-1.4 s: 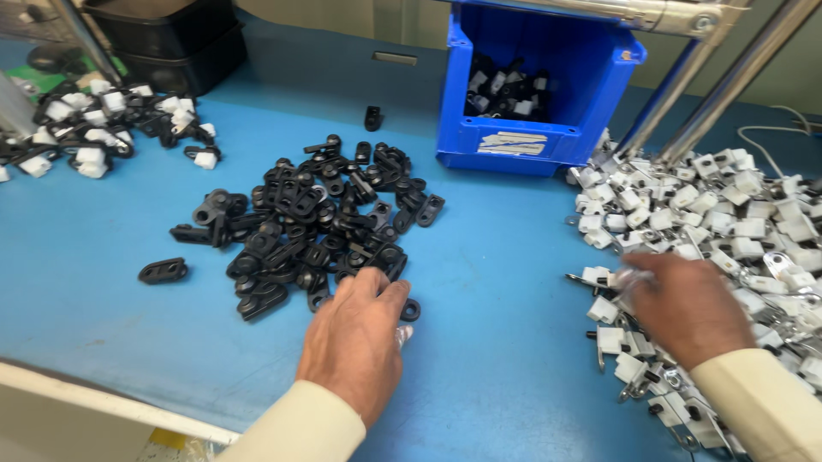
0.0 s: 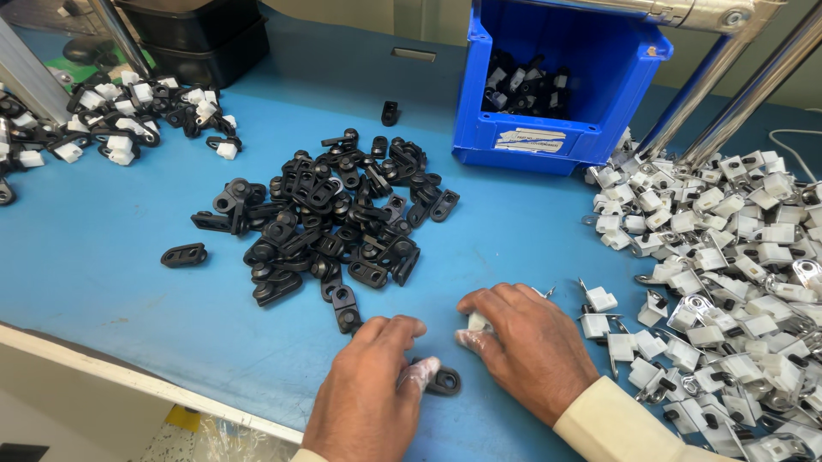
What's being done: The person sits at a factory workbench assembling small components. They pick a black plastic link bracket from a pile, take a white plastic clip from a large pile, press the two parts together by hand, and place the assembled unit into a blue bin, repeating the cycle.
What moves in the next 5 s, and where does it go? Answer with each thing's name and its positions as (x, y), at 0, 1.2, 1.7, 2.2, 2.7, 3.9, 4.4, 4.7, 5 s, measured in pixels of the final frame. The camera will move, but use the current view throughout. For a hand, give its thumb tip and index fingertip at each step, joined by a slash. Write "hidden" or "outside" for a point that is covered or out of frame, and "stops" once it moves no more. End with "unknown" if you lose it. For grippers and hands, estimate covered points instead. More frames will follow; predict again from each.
black plastic link bracket: (438, 380) (495, 361) (488, 356) (483, 354) hidden (488, 340) (506, 325) (531, 324) (548, 325)
white clip with metal tab: (478, 322) (505, 336) (501, 336) (497, 334) (491, 347) (493, 318) (517, 314) (543, 324) (555, 327)
left hand: (422, 373)/(417, 329) (477, 347)/(454, 329) (474, 352)/(464, 359) (475, 353)/(466, 353) (469, 333)/(471, 351) (469, 328)/(478, 337) (514, 334)/(508, 301) (538, 348)/(533, 305) (560, 340)/(554, 302)
right hand: (465, 337)/(463, 306) (503, 350)/(510, 318) (503, 354)/(508, 314) (502, 349)/(505, 316) (502, 353)/(491, 331) (500, 323)/(492, 300) (525, 322)/(516, 292) (546, 318)/(542, 315) (579, 322)/(562, 340)

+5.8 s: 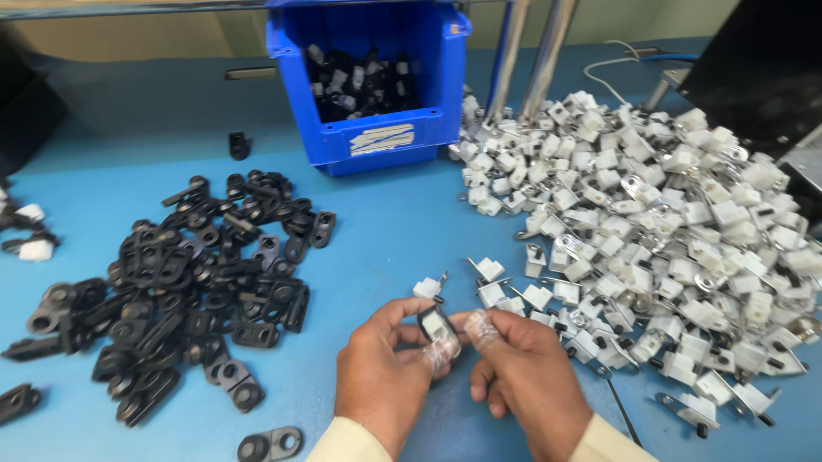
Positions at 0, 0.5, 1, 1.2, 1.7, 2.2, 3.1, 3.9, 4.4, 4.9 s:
black plastic link bracket: (434, 329) (414, 329) (387, 330) (387, 334) (393, 351) (395, 317) (402, 330) (396, 351) (403, 341) (404, 353)
white clip with metal tab: (435, 326) (417, 319) (390, 322) (395, 326) (402, 348) (402, 311) (407, 321) (398, 342) (407, 334) (422, 347)
left hand: (447, 343)/(433, 302) (422, 337)/(405, 305) (404, 335)/(379, 319) (409, 342)/(381, 324) (405, 357)/(393, 346) (392, 333)/(394, 337) (392, 341)/(400, 344) (388, 345)/(396, 363) (402, 340)/(401, 360) (390, 386)/(396, 359)
right hand: (469, 319)/(450, 331) (436, 316)/(434, 325) (428, 309)/(413, 333) (415, 325)/(410, 338) (413, 332)/(413, 342) (414, 319)/(403, 325) (432, 311)/(419, 333) (434, 334)/(417, 343) (452, 359)/(432, 316) (439, 341)/(420, 332)

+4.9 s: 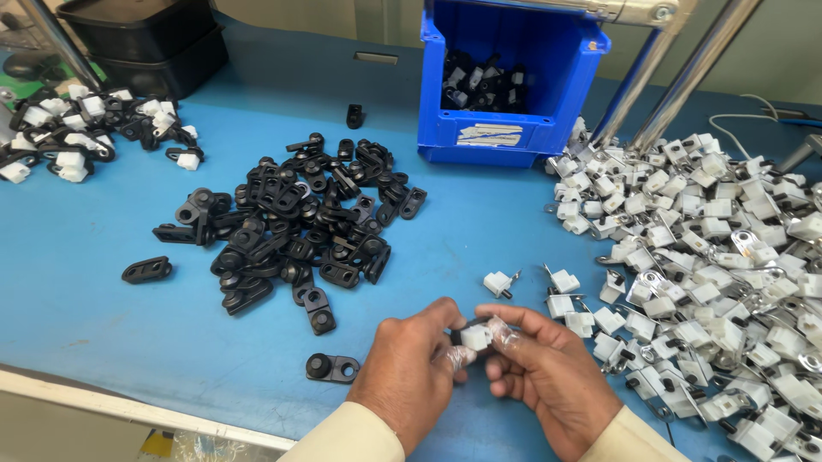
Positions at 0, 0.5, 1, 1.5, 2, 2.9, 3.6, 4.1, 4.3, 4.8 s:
white clip with metal tab: (477, 338) (514, 100) stops
black plastic link bracket: (333, 368) (333, 368) (332, 364) (433, 327) (442, 340) (446, 333) (457, 336) (461, 332) (464, 329) (453, 327)
white clip with metal tab: (498, 282) (498, 282) (508, 286) (497, 305) (484, 304) (458, 320) (453, 315) (457, 304) stops
left hand: (451, 354)/(462, 332) (312, 315)/(306, 285) (335, 390)/(334, 346) (417, 330)/(436, 313) (419, 331)/(436, 319) (426, 342)/(414, 344) (434, 308)/(435, 322) (460, 321)/(425, 336) (444, 318)/(421, 321) (450, 324)/(424, 307)
right hand: (501, 332)/(483, 320) (535, 178)/(526, 170) (495, 286)/(487, 264) (489, 312)/(494, 281) (476, 313)/(489, 286) (465, 336)/(464, 301) (456, 323)/(453, 296) (468, 309)/(458, 294) (466, 308)/(458, 295) (461, 307)/(459, 296)

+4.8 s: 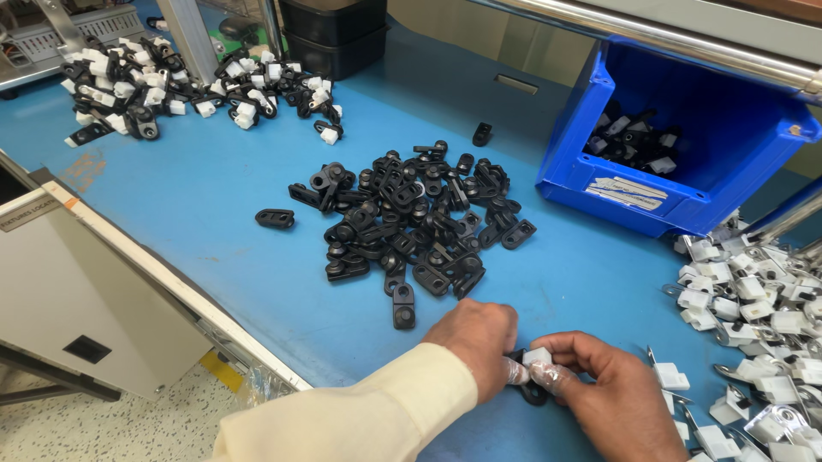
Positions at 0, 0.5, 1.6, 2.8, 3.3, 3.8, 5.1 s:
black plastic link bracket: (528, 385) (520, 390) (505, 368) (507, 375) (496, 357) (493, 361) (488, 357)
white clip with metal tab: (537, 359) (526, 371) (518, 365) (515, 356) (507, 359) (494, 362) (490, 358)
left hand: (524, 379)/(500, 350) (497, 382)/(483, 380) (523, 393)/(489, 399) (503, 373)/(505, 344) (513, 384)/(500, 340) (496, 388)/(505, 351) (505, 373)/(486, 349)
right hand: (536, 364)/(535, 351) (525, 378)/(529, 343) (525, 370)/(517, 344) (521, 365)/(522, 335) (523, 339)/(510, 349) (510, 359)/(507, 370) (535, 360)/(513, 369)

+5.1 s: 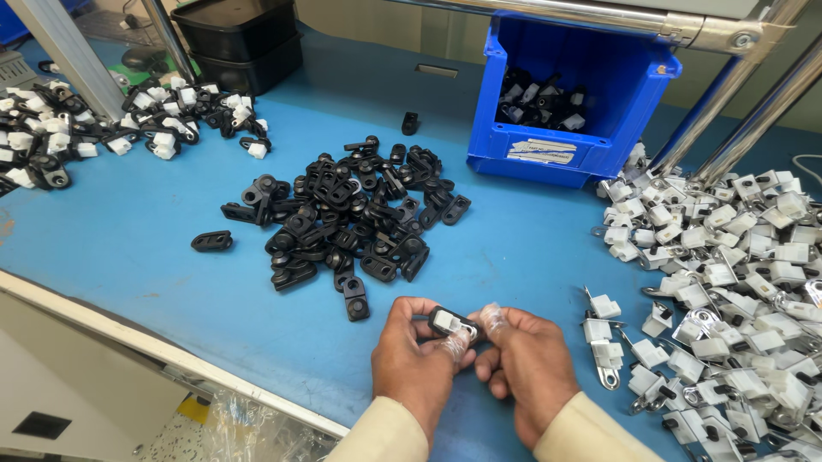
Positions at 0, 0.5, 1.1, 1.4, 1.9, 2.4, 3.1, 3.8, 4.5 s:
black plastic link bracket: (444, 322) (449, 332) (463, 333) (457, 330) (452, 333) (450, 330) (447, 328) (454, 329) (460, 328)
white clip with metal tab: (447, 322) (453, 337) (465, 341) (458, 334) (457, 336) (452, 331) (447, 328) (454, 329) (458, 327)
left hand: (461, 332)/(441, 315) (471, 345)/(462, 323) (472, 358)/(459, 343) (463, 342)/(458, 348) (465, 351)/(463, 351) (451, 334)/(459, 348) (446, 338)/(458, 345) (453, 329)/(462, 346) (456, 325)/(465, 340)
right hand: (486, 314)/(470, 327) (481, 321)/(470, 323) (485, 313)/(479, 325) (477, 309)/(474, 340) (462, 311)/(461, 328) (470, 321)/(465, 339) (459, 329)/(453, 340) (494, 363)/(487, 350) (480, 372)/(472, 326)

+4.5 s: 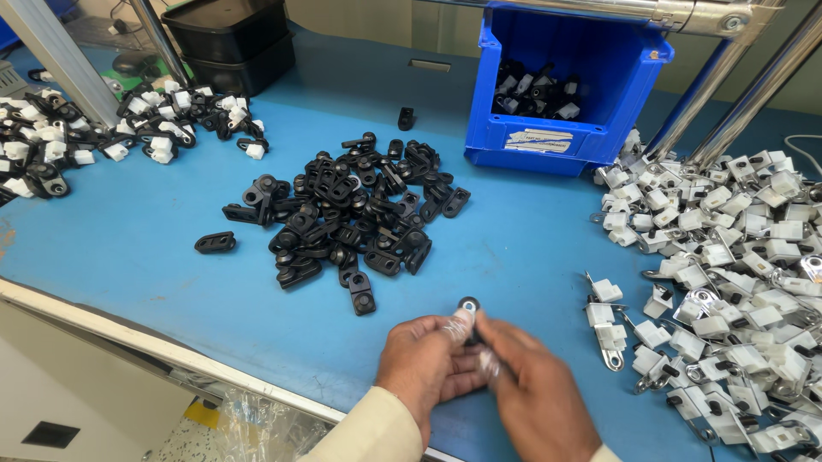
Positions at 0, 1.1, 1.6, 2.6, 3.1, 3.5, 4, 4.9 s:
black plastic link bracket: (469, 317) (498, 295) hidden hidden hidden hidden hidden hidden
white clip with metal tab: (466, 316) (506, 285) hidden hidden hidden hidden hidden hidden
black plastic link bracket: (361, 294) (361, 294) (361, 294) (405, 330) (415, 328) (420, 328) (435, 332) (480, 331)
white clip with metal tab: (611, 340) (611, 340) (611, 340) (538, 342) (500, 338) (507, 317) (510, 312) (487, 306)
left hand: (464, 314)/(474, 329) (469, 365)/(461, 348) (369, 307)/(353, 285) (406, 308)/(398, 318) (416, 309)/(405, 305) (418, 311)/(410, 307) (434, 312)/(418, 315) (460, 325)/(456, 334)
right hand: (491, 358)/(481, 314) (521, 267)/(506, 263) (608, 312)/(614, 300) (529, 349)/(528, 328) (503, 350)/(494, 331) (511, 330)/(498, 294) (506, 319)/(516, 289) (490, 318)/(493, 288)

